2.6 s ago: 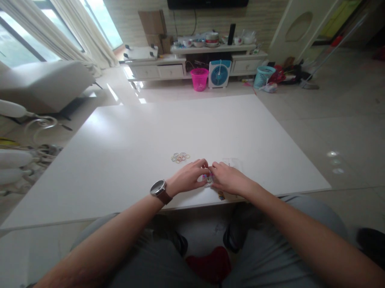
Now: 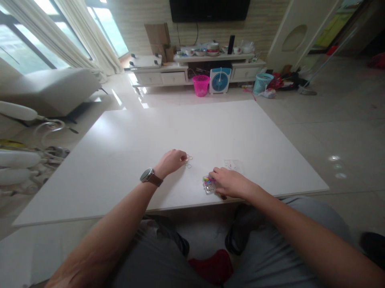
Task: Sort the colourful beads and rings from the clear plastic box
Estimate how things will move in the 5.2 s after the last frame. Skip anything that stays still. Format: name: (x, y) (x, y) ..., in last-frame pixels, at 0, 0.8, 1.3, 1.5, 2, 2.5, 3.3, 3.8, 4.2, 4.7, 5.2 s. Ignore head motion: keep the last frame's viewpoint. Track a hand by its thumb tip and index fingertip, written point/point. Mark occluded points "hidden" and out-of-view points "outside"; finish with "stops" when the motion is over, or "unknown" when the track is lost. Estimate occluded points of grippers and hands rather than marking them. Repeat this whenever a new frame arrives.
left hand: (185, 161)/(186, 162) (207, 186)/(203, 187) (208, 185)/(205, 186) (206, 184)/(205, 185) (180, 164)/(182, 165) (180, 165)/(182, 166) (177, 167)/(179, 166) (190, 169)/(192, 169) (206, 186)/(204, 187) (208, 184)/(208, 184) (197, 177)/(197, 179)

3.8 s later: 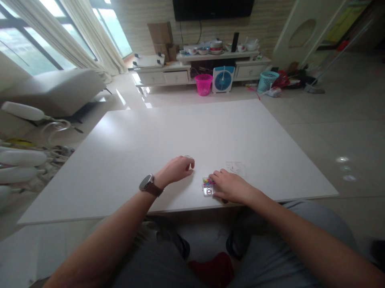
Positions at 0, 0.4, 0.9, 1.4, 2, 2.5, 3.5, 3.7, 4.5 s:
left hand: (191, 171)/(192, 171) (207, 189)/(205, 190) (210, 187)/(209, 186) (198, 179)/(197, 181) (186, 165)/(188, 166) (202, 198)/(207, 192) (201, 195)/(202, 197) (192, 177)/(194, 178) (187, 170)/(192, 159)

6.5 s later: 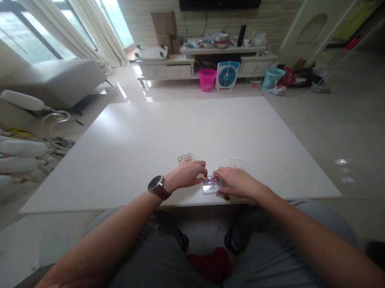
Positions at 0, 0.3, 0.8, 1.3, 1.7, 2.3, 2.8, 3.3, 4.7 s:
left hand: (203, 179)/(206, 179) (207, 179)/(206, 181) (188, 166)/(189, 167) (175, 173)/(183, 172) (175, 173)/(182, 170) (174, 173)/(179, 171) stops

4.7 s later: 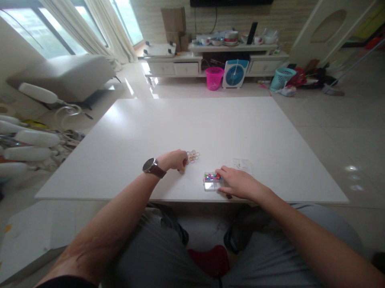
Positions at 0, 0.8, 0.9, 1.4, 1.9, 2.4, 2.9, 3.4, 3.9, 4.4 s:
left hand: (181, 171)/(183, 169) (184, 170)/(184, 171) (183, 170)/(184, 172) (181, 168)/(184, 168) (177, 171)/(179, 172) (178, 170)/(179, 170) (203, 173)/(204, 175) (208, 180)/(205, 181) (201, 171)/(203, 171) (174, 167)/(178, 168)

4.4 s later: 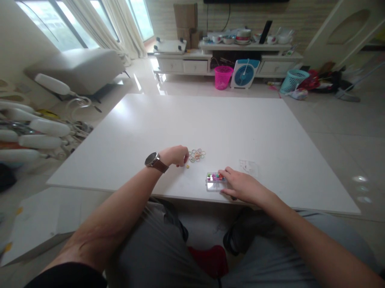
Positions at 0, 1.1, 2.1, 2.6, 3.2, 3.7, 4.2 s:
left hand: (179, 164)/(183, 165) (190, 168)/(190, 169) (211, 176)/(209, 178) (211, 175)/(209, 176) (198, 165)/(198, 166) (202, 170)/(202, 171) (201, 173)/(201, 170)

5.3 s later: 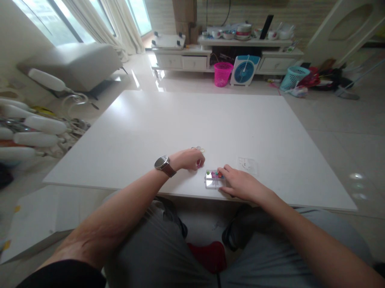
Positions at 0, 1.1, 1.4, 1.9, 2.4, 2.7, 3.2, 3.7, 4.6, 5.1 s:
left hand: (196, 166)/(199, 168) (190, 166)/(195, 170) (190, 166)/(194, 169) (209, 173)/(211, 173) (213, 170)/(210, 173) (213, 171)/(210, 174) (210, 170)/(208, 172) (210, 170)/(209, 173) (187, 163)/(187, 161) (187, 166)/(187, 164)

